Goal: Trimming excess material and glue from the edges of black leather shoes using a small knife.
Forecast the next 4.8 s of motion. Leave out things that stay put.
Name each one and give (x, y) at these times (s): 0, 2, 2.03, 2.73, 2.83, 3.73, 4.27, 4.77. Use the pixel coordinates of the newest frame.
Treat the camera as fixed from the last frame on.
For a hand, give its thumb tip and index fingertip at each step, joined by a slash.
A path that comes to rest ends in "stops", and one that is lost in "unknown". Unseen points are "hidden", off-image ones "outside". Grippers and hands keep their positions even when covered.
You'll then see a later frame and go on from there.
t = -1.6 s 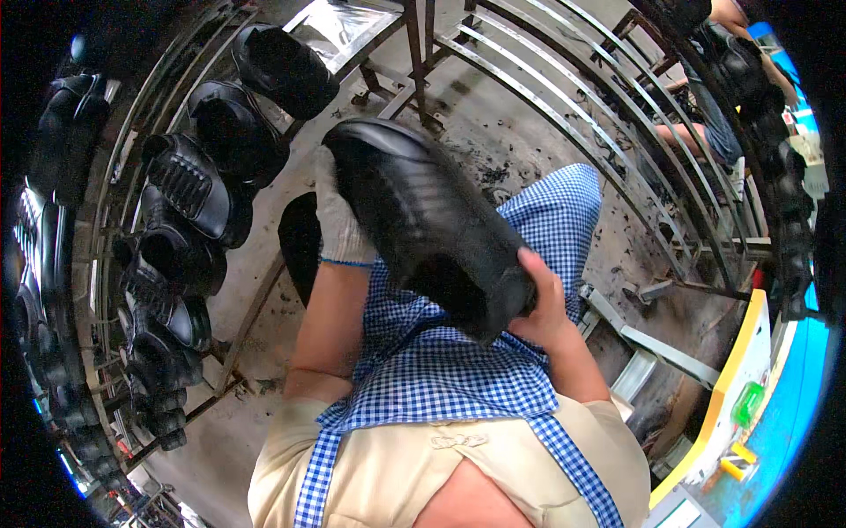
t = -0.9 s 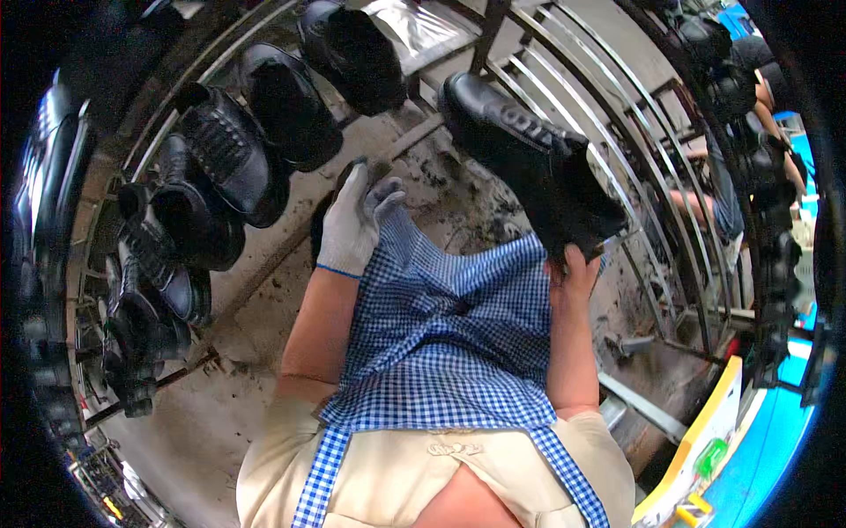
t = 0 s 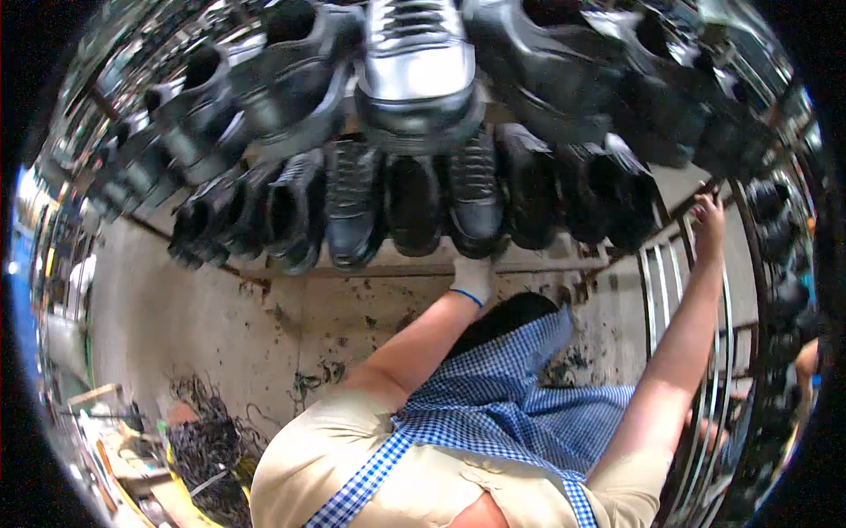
wheeled metal shoe rack: (416, 185) (120, 313) (119, 310) hidden hidden hidden hidden hidden
left hand: (485, 248)/(484, 228) (297, 377)/(290, 374) (291, 378)/(284, 377) (328, 344)/(324, 332) (359, 342)/(357, 328) (629, 347)/(636, 340) (674, 379)/(680, 370) (650, 375)/(658, 367)
right hand: (696, 195)/(697, 183) (377, 328)/(370, 316) (394, 322)/(388, 310) (623, 364)/(616, 356) (645, 386)/(639, 379) outside/(682, 521) unknown

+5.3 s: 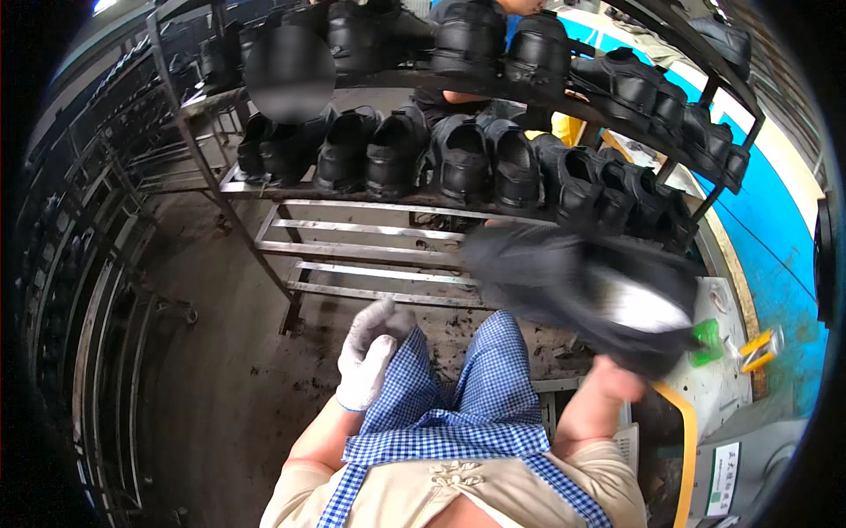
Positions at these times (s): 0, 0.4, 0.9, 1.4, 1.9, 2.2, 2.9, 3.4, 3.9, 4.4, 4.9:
black leather shoe: (582, 293) (423, 343) (408, 338) (409, 329) (419, 310) (413, 312) (381, 353) (399, 370) stops
small yellow-handled knife: hidden hidden (444, 347) (507, 305) (492, 307) (489, 316) (482, 332) (436, 344) (451, 341) (443, 334) (447, 324)
left hand: (393, 338)/(393, 308) (404, 319)/(421, 314) (427, 356)/(429, 336) (409, 339)/(414, 314) (444, 359)/(444, 341) (454, 391)/(450, 371) (393, 336)/(373, 293) (420, 363)/(407, 320) stops
right hand: (630, 318)/(660, 277) (441, 363)/(452, 299) (448, 353)/(447, 332) (483, 316)/(479, 311) (475, 331)/(465, 318) (475, 347)/(454, 339) (471, 341)/(462, 341) (455, 354)/(438, 340) (481, 353)/(456, 339) (474, 346)/(450, 334) (467, 341)/(451, 325)

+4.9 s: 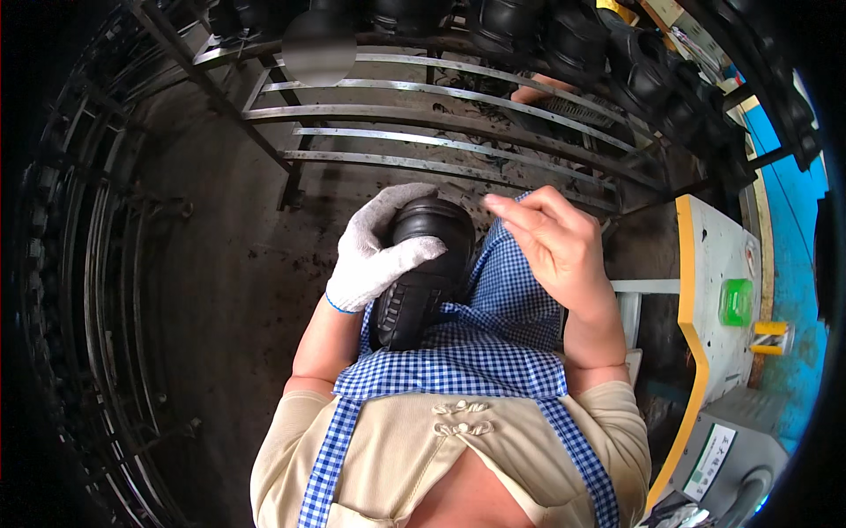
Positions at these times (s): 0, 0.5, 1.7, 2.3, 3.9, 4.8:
black leather shoe: (423, 269) (393, 221) (657, 133) hidden hidden hidden
black leather shoe: hidden hidden hidden hidden (601, 191) (441, 262)
small yellow-handled knife: (484, 202) (503, 278) hidden hidden hidden (491, 203)
left hand: (440, 249)/(425, 190) (279, 168)/(326, 143) (502, 251)/(503, 180) (411, 228)/(414, 212) (447, 198)/(447, 147) (467, 248)/(456, 182)
right hand: (507, 228)/(491, 204) (464, 297)/(487, 230) (583, 237)/(613, 205) unknown

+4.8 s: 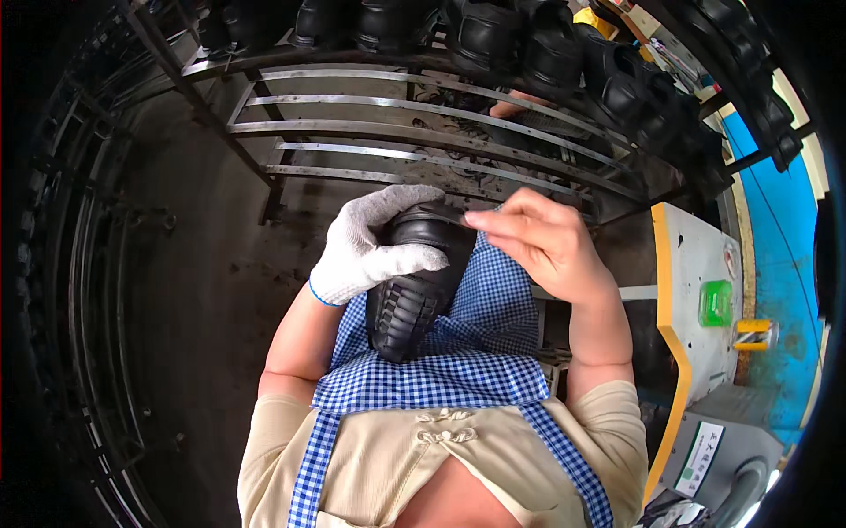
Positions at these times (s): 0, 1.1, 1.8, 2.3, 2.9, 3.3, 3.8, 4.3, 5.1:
black leather shoe: (418, 277) hidden (398, 258) (402, 222) (386, 266) (395, 268) (407, 270) (411, 275) (412, 280)
small yellow-handled knife: (465, 219) (490, 241) (528, 246) (514, 270) (462, 280) (424, 287) (440, 288) (433, 298) (445, 305)
right hand: (492, 242)/(475, 218) (527, 261)/(506, 242) (506, 259)/(505, 227) (480, 271)/(512, 213) (478, 291)/(471, 258) (442, 282)/(434, 270) (447, 284)/(456, 273) (450, 291)/(447, 282) (451, 297)/(455, 287)

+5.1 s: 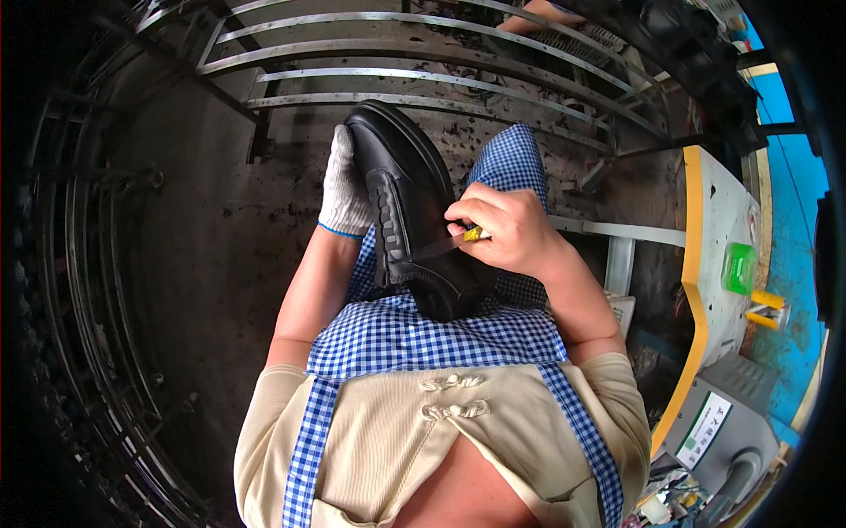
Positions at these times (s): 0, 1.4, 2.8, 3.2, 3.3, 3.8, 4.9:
black leather shoe: (412, 211) (418, 216) (374, 246) (373, 245) (372, 245) (372, 234) (388, 217)
small yellow-handled knife: (452, 242) (464, 248) (432, 245) (417, 235) (418, 227) (434, 231) hidden
left hand: (337, 128)/(384, 121) (350, 131)/(395, 126) (268, 204)/(307, 180) (267, 204)/(309, 177) (264, 203)/(305, 175) (265, 189)/(305, 163) (277, 166)/(326, 141)
right hand: (459, 232)/(464, 221) (463, 243)/(472, 230) (468, 271)/(447, 246) (448, 260)/(429, 238) (446, 251)/(431, 227) (466, 257)/(448, 233) (464, 281)/(467, 202)

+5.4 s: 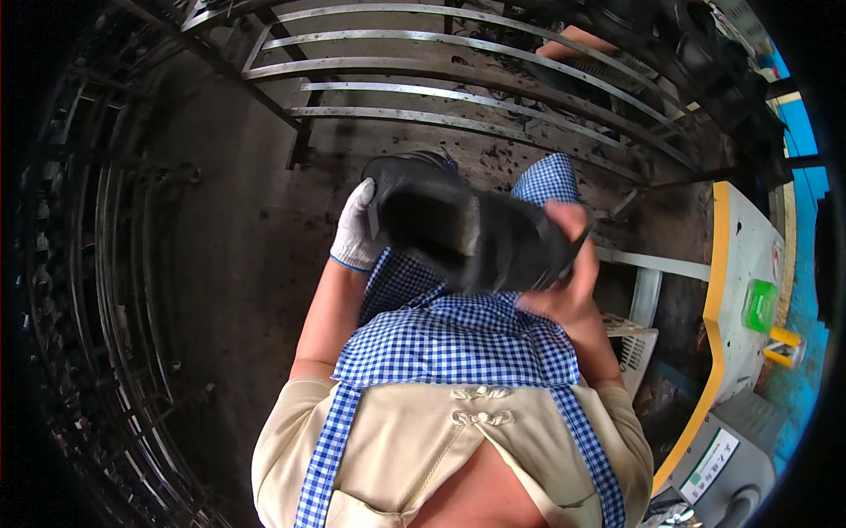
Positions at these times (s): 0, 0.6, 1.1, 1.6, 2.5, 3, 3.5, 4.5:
black leather shoe: (465, 231) (527, 186) (483, 199) (611, 149) hidden hidden hidden hidden
small yellow-handled knife: (582, 238) (618, 145) hidden hidden hidden hidden hidden (496, 198)
left hand: (386, 190)/(399, 165) (432, 189)/(431, 157) (495, 219)/(505, 188) (506, 326)/(497, 283) (390, 189)/(395, 168) (400, 189)/(403, 170) (420, 203)/(455, 166) (471, 232)/(462, 158)
right hand: (514, 289)/(548, 204) (540, 218)/(584, 153) (505, 249)/(544, 161) (634, 272)/(695, 219) unknown

